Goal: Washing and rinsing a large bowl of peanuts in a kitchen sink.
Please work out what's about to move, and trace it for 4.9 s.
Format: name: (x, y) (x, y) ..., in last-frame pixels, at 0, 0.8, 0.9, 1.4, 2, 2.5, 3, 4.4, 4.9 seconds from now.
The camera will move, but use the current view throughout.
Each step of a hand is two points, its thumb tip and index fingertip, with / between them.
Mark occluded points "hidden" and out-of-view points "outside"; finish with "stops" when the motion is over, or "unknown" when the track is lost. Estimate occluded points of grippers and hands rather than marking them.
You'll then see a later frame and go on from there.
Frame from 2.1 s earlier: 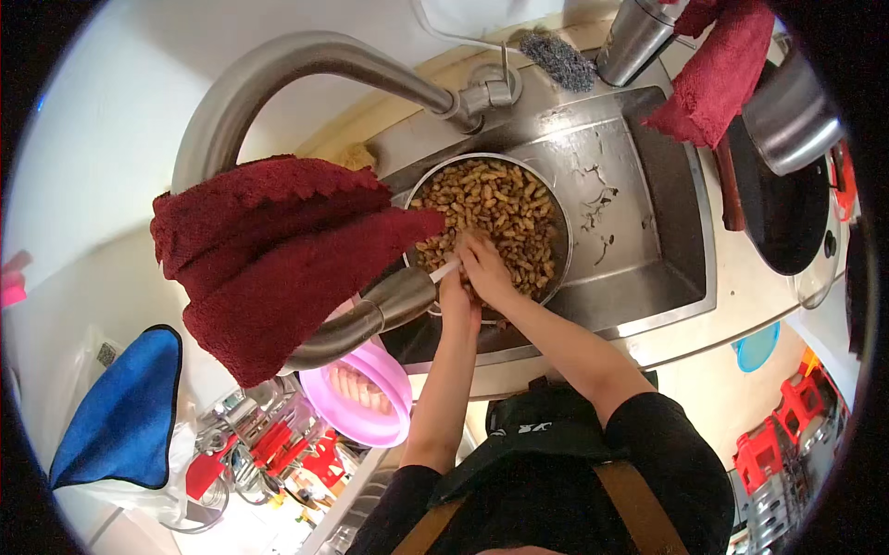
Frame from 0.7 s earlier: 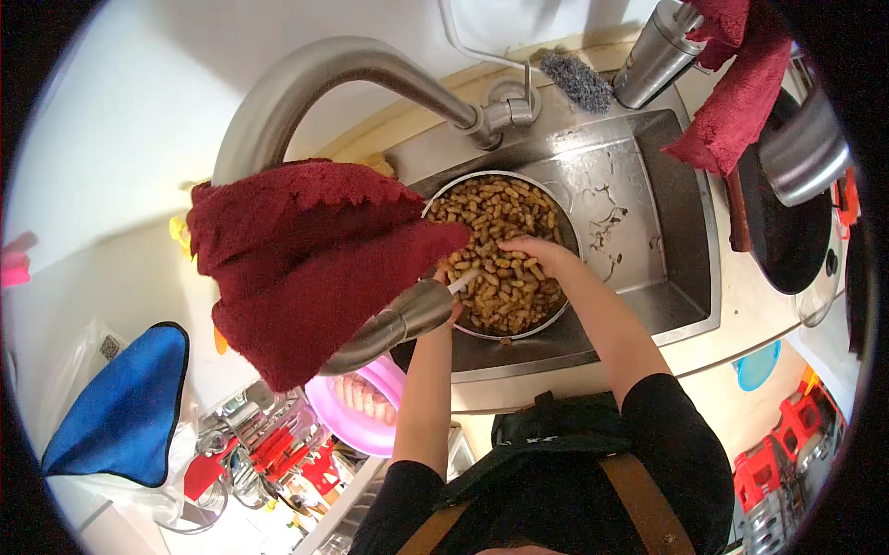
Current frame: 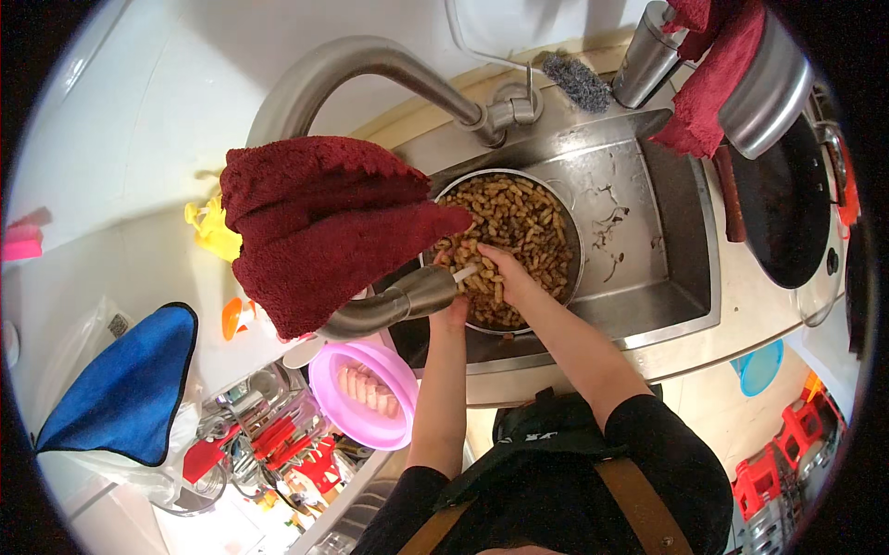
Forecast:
right hand: (479, 247)/(466, 246) (460, 265)/(460, 249) (460, 268)/(458, 252) (461, 267)/(458, 249) (515, 230)/(518, 225) (524, 210)/(531, 213) (501, 264)/(503, 262) (636, 235)/(634, 227) (635, 254)/(636, 237)

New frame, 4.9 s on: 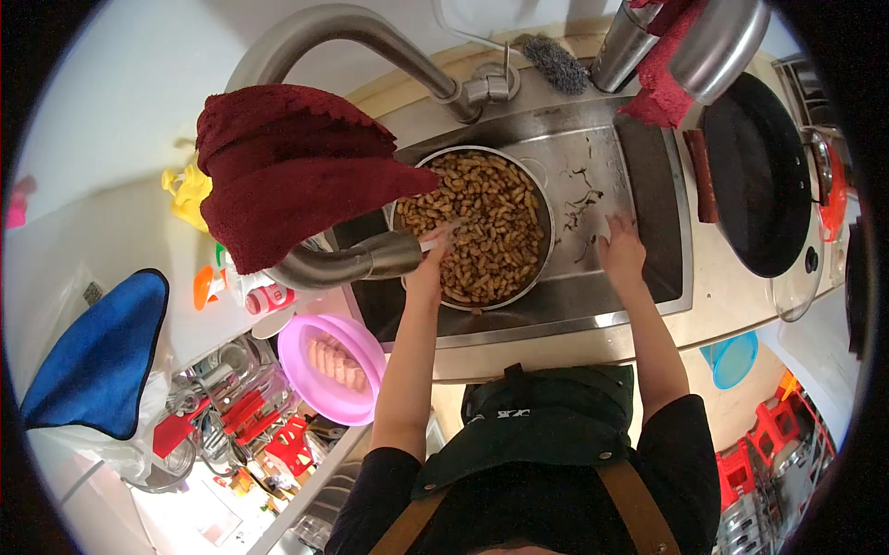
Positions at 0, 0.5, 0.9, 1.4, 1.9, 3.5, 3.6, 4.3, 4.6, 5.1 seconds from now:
left hand: (441, 238)/(441, 229) (452, 276)/(442, 266) (450, 252)/(466, 256) (410, 255)/(419, 249) (448, 268)/(454, 262) (384, 255)/(398, 244) (385, 255)/(399, 244) (426, 224)/(442, 215) (410, 247)/(422, 231) (408, 222)/(413, 217)
right hand: (609, 236)/(611, 219) (520, 265)/(525, 258) (480, 259)/(496, 246) (501, 226)/(512, 210) (516, 227)/(524, 223) (454, 219)/(436, 222) (454, 219)/(436, 221) (431, 241)/(435, 227) (420, 254)/(422, 235) (447, 220)/(440, 215)

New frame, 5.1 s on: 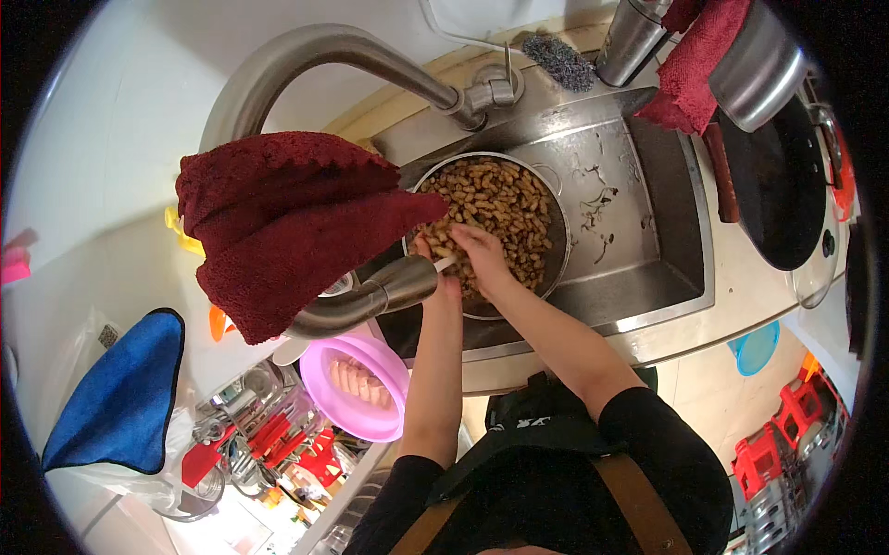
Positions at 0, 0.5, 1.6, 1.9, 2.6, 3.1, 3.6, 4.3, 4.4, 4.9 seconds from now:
left hand: (418, 239)/(423, 232) (403, 249)/(416, 240) (436, 267)/(439, 261) (431, 261)/(436, 258) (449, 264)/(456, 253) (444, 250)/(452, 234) (427, 238)/(447, 225) (423, 245)/(445, 230) (425, 242)/(447, 227) (424, 241)/(453, 226)
right hand: (458, 233)/(451, 228) (469, 229)/(455, 233) (531, 227)/(531, 208) (519, 220)/(518, 209) (488, 237)/(491, 231) (493, 224)/(476, 228) (498, 213)/(478, 215) (487, 228)/(483, 230) (494, 238)/(498, 227) (481, 258)/(479, 248)

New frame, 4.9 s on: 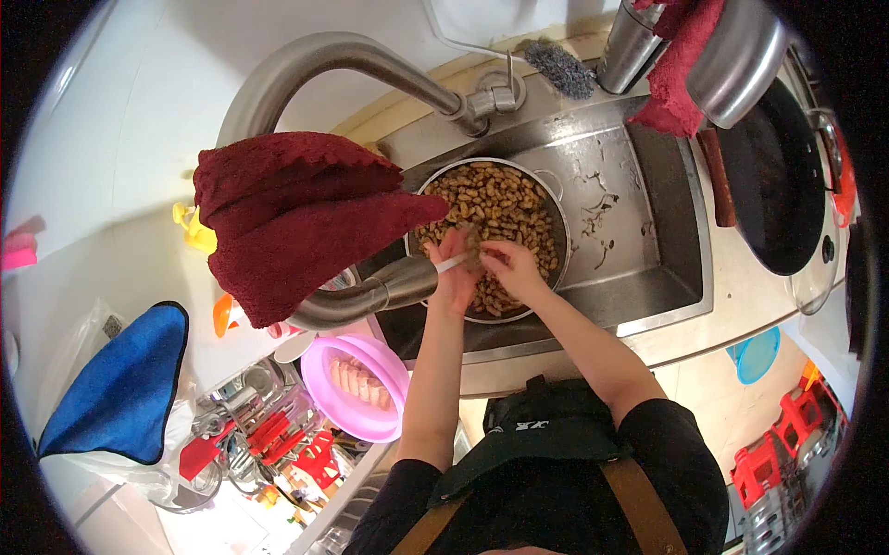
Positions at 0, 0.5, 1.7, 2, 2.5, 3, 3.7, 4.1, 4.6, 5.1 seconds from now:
left hand: (429, 243)/(458, 229) (479, 264)/(479, 252) (469, 257)/(466, 248) (473, 261)/(471, 251) (510, 264)/(511, 241) (537, 260)/(532, 236) (463, 254)/(468, 250) (463, 254)/(462, 248) (446, 266)/(440, 261) (455, 270)/(460, 267)
right hand: (484, 261)/(483, 251) (489, 258)/(488, 254) (532, 241)/(525, 234) (525, 239)/(522, 235) (525, 258)/(526, 256) (555, 237)/(552, 239) (604, 246)/(597, 229) (602, 255)/(605, 232) (563, 257)/(563, 250) (532, 223)/(537, 229)

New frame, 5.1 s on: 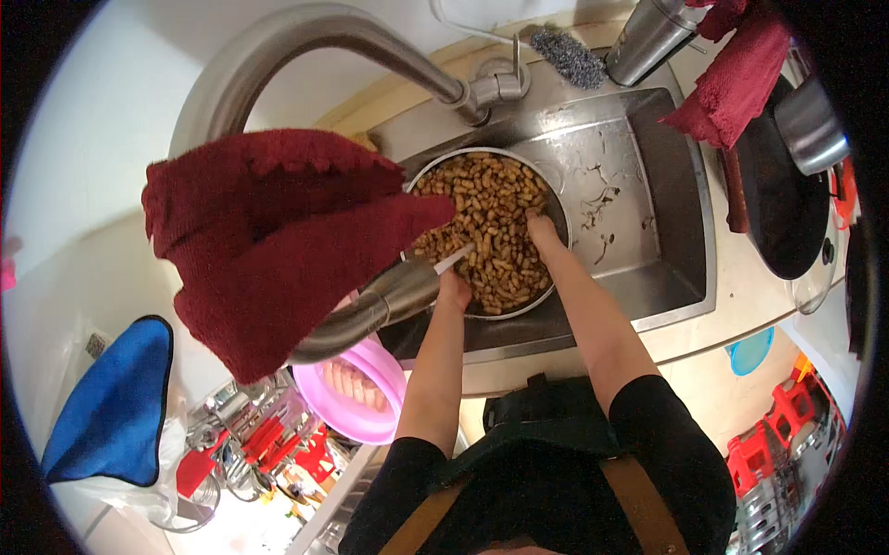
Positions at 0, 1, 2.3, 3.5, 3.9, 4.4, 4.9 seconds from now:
peanuts in shells: (485, 232) (486, 234) (504, 220) (489, 222) (482, 231) (486, 234) (483, 239)
left hand: (450, 261)/(454, 258) (414, 254)/(439, 240) (445, 244)/(453, 230) (437, 255)/(439, 251) (426, 245)/(430, 238) (436, 237)/(448, 232) (427, 253)/(437, 242)
right hand: (531, 213)/(535, 219) (501, 209)/(477, 218) (459, 248)/(465, 227) (512, 239)/(513, 226) (529, 204)/(529, 200) (506, 214)/(507, 217) (493, 213)/(478, 223)

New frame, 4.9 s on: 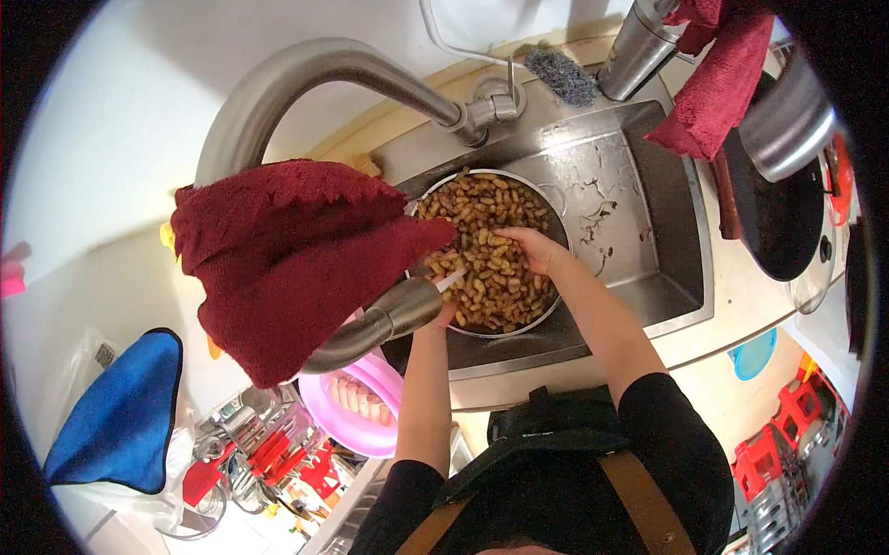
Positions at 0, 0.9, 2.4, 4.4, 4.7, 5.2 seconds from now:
left hand: (434, 271)/(444, 260) (477, 268)/(465, 249) (470, 265)/(473, 261) (448, 249)/(443, 240) (454, 248)/(453, 237) (458, 247)/(462, 235)
right hand: (497, 231)/(483, 241) (488, 239)/(469, 245) (483, 271)/(485, 264) (533, 224)/(537, 219) (526, 210)/(525, 207) (503, 220)/(502, 227)

